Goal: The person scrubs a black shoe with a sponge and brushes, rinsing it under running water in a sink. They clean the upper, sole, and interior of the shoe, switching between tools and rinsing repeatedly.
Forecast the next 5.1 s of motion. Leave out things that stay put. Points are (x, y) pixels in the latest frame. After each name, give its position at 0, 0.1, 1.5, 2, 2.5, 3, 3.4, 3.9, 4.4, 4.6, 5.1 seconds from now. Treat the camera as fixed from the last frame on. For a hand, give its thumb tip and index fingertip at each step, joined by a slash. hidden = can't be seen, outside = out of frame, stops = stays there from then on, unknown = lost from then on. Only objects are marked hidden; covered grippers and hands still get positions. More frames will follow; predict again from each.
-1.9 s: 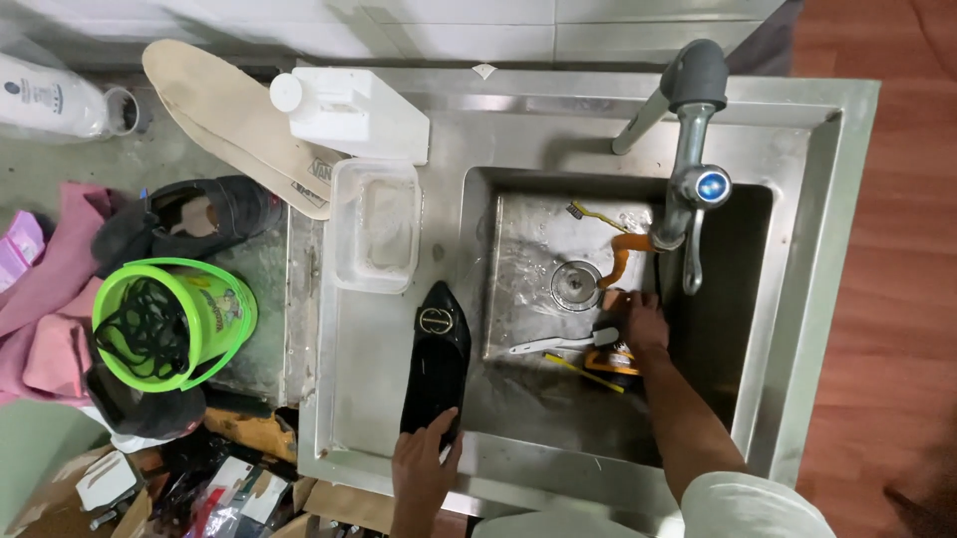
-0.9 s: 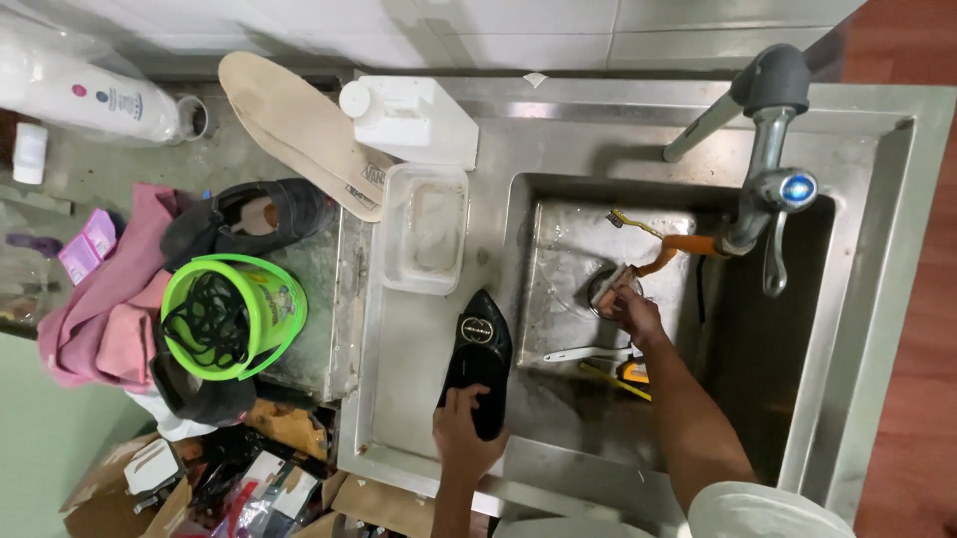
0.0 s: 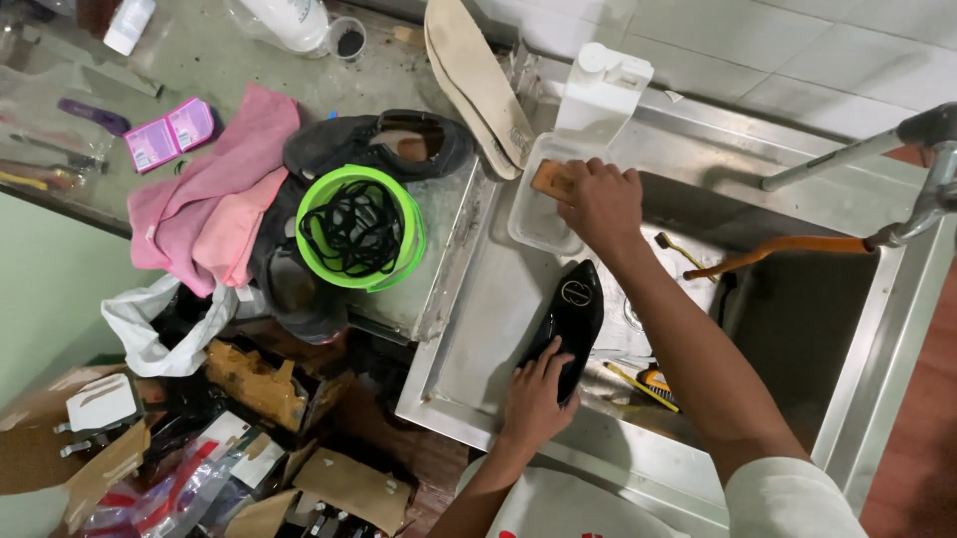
black pointed shoe with gold buckle: (570, 329) (563, 327) (562, 358) stops
wooden block scrub brush: (556, 181) (546, 191) (590, 360) (600, 332) (609, 316) (592, 355) (595, 348) (598, 337) (583, 364) (605, 326) (578, 372)
left hand: (571, 388)/(571, 358) (565, 386)/(561, 357) (562, 375)/(552, 346) (563, 383)/(551, 362) (567, 381)/(554, 364) (564, 381)/(550, 366) (562, 383)/(554, 368) (567, 381)/(550, 359) (567, 385)/(551, 364) stops
right hand: (562, 207)/(574, 172) (561, 203)/(566, 187) (575, 375)/(585, 342) (592, 341)/(604, 309) (602, 321)/(615, 297) (573, 369)/(591, 334) (577, 359)/(595, 327) (588, 347)/(607, 316) (569, 374)/(584, 343) (600, 328)/(610, 309) (563, 379)/(579, 353)

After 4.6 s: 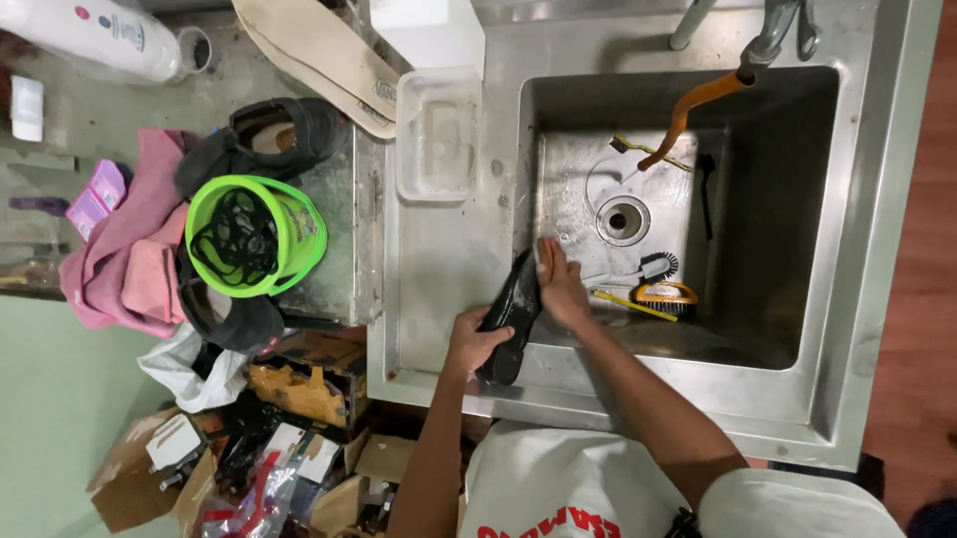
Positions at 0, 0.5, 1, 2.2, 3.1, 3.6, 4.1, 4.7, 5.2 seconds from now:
black pointed shoe with gold buckle: (513, 314) (512, 310) (510, 319) (507, 319) (523, 263) (470, 289) (424, 317) (446, 319) (446, 321)
wooden block scrub brush: (546, 259) (520, 316) (543, 278) (529, 287) (585, 299) (531, 305) (613, 251) (517, 313) (508, 301)
left hand: (520, 330)/(508, 313) (522, 334)/(513, 317) (514, 336)/(507, 322) (518, 332)/(509, 316) (550, 307)/(530, 284) (375, 323)/(372, 246) (366, 331)/(351, 328) (413, 327)/(390, 343) (418, 315)/(398, 344)
right hand: (539, 263)/(552, 239) (505, 326)/(525, 295) (533, 282)/(547, 272) (518, 292)/(526, 275) (552, 346)/(592, 261) (516, 335)/(528, 269) (593, 269)/(631, 229) (517, 332)/(524, 300) (500, 329)/(510, 299)

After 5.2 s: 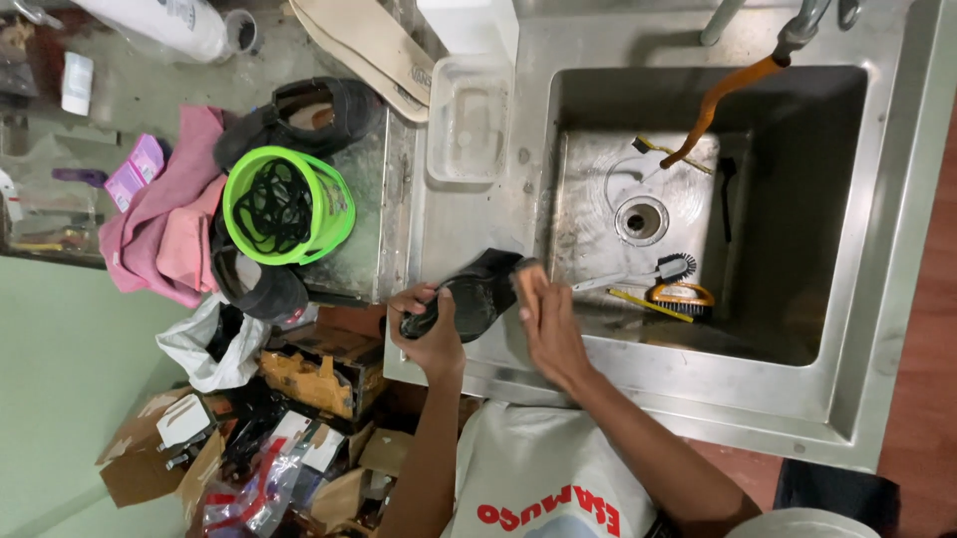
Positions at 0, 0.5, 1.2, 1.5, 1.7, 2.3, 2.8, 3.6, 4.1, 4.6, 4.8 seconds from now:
black pointed shoe with gold buckle: (470, 297) (473, 296) (478, 297) (476, 298) (474, 300) (477, 303) (472, 307) (470, 318) (464, 317) (467, 307) (471, 313)
wooden block scrub brush: (529, 285) (525, 292) (543, 264) (544, 254) (535, 286) (540, 266) (507, 308) (516, 288) (495, 302) (465, 343) (514, 299)
left hand: (442, 290)/(422, 316) (446, 291)/(429, 321) (452, 289)/(435, 317) (451, 291)/(434, 319) (448, 296)/(429, 322) (441, 300)/(428, 327) (438, 307)/(425, 336) (447, 317)/(433, 348) (390, 365)/(426, 349) (386, 362)/(424, 345) (400, 338)/(423, 341)
right hand: (520, 312)/(531, 283) (517, 317)/(527, 288) (538, 274)/(547, 252) (537, 277)/(548, 253) (531, 301)/(543, 277) (534, 278)/(544, 255) (501, 331)/(508, 306) (515, 306)/(515, 269) (490, 325)/(497, 286) (458, 369)/(462, 323) (509, 321)/(519, 284)

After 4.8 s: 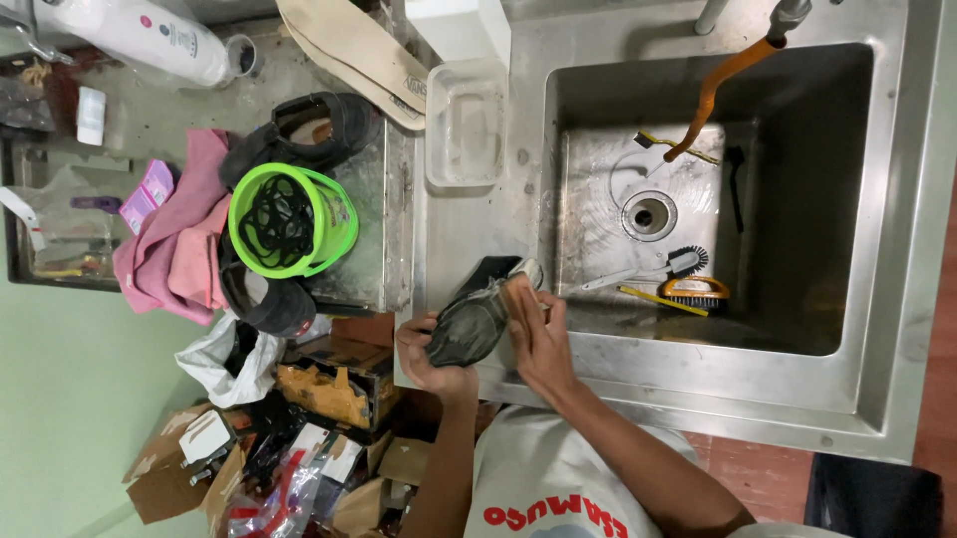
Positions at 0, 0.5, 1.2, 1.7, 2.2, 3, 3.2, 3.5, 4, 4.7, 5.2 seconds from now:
black pointed shoe with gold buckle: (476, 317) (477, 312) (479, 314) (479, 313) (475, 308) (511, 294) (546, 283) (568, 283) (582, 275) (562, 280) (558, 286)
wooden block scrub brush: (519, 300) (542, 273) (531, 308) (534, 303) (511, 336) (543, 307) (588, 269) (606, 269) (630, 244) (683, 282) (683, 282)
orange faucet hose: (712, 82) (712, 82) (712, 82) (712, 82) (712, 82) (712, 82) (712, 82) (712, 82) (712, 82) (712, 82) (703, 120)
left hand: (405, 346)/(428, 348) (441, 313)/(427, 341) (438, 316)/(424, 346) (434, 320)/(422, 350) (428, 312)/(418, 342) (485, 289)/(469, 328) (521, 270)/(495, 309) (543, 263)/(519, 296) (547, 263)/(527, 294) (515, 277)/(496, 305) (510, 283)/(491, 312)
right hand: (514, 323)/(523, 285) (533, 287)/(544, 248) (518, 326)/(543, 284) (522, 301)/(555, 277) (503, 355)/(516, 311) (542, 334)/(547, 289) (583, 289)/(592, 248) (595, 296)/(606, 253) (632, 262)/(631, 227) (685, 231)/(696, 231) (680, 206)/(674, 203)

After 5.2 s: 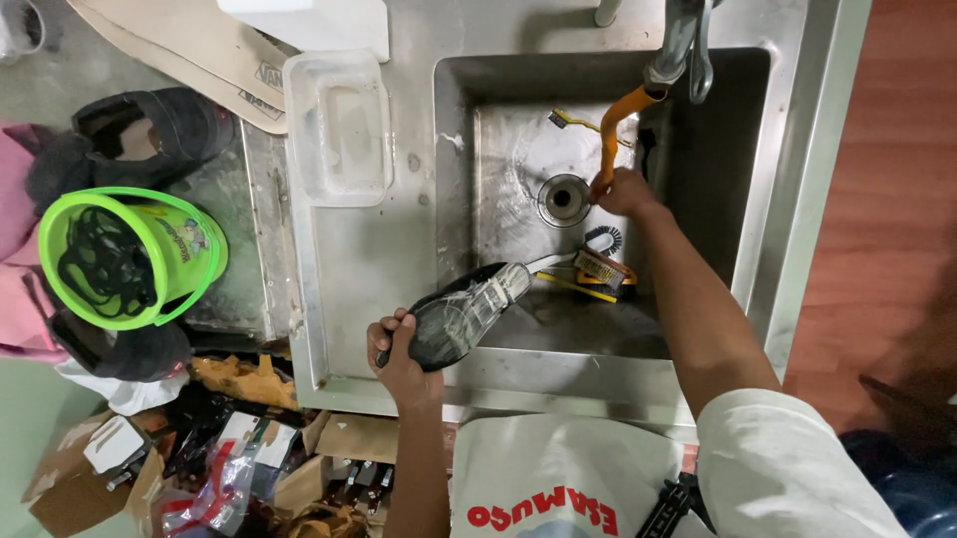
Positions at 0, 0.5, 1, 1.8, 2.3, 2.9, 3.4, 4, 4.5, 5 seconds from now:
black pointed shoe with gold buckle: (459, 315) (461, 331) (463, 338) (494, 289) (496, 289) (493, 291) (471, 302) (477, 332) (453, 345) (432, 301)
orange faucet hose: (610, 124) (613, 147) (602, 144) (649, 179) (656, 177) (662, 179) (583, 133) (608, 113) stops
left hand: (407, 316)/(388, 351) (409, 326)/(386, 359) (412, 332)/(393, 364) (479, 262)/(461, 280) (476, 263)/(458, 283) (478, 262)/(458, 280) (409, 290)/(387, 316) (407, 329)/(364, 346) (373, 323)/(356, 298) (474, 359)/(459, 344)
right hand: (595, 196)/(590, 192) (600, 242)/(597, 237) (589, 242)/(595, 240) (536, 270)/(533, 261) (542, 267)/(540, 257) (528, 258)/(527, 249) (580, 235)/(581, 221) (618, 268)/(586, 235) (513, 374)/(513, 310) (447, 380)/(448, 332)

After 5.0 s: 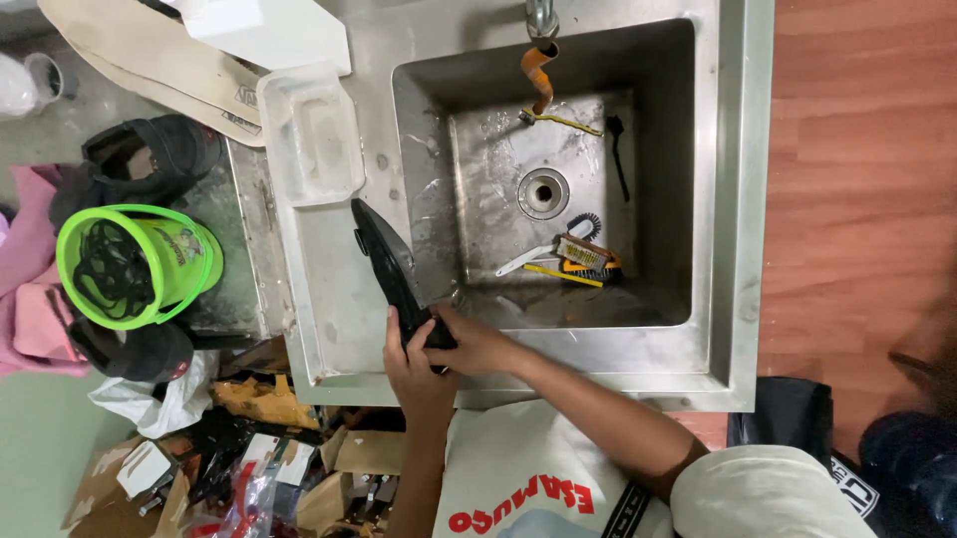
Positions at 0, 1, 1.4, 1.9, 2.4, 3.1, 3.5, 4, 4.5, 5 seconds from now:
black pointed shoe with gold buckle: (401, 282) (365, 302) (362, 302) (363, 312) (362, 312) (432, 312) (432, 312) (439, 307) stops
yellow toothbrush: (564, 275) (564, 275) (513, 266) (531, 152) (535, 160) (315, 420) (345, 392) (343, 406) (322, 386) (331, 392)
left hand: (446, 336)/(427, 320) (399, 357)/(357, 341) (395, 355)/(352, 338) (388, 361)/(343, 348) (389, 360)/(346, 349) (442, 356)/(405, 348) (447, 353)/(413, 344) (458, 349)/(418, 333) stops
right hand: (419, 355)/(422, 314) (541, 293)/(544, 276) (523, 288)/(528, 278) (554, 195)/(549, 192) (563, 196)/(554, 187) (485, 362)/(457, 353) (498, 342)/(466, 334) (502, 367)/(467, 351) (484, 344)/(448, 331) (491, 351)/(460, 337)

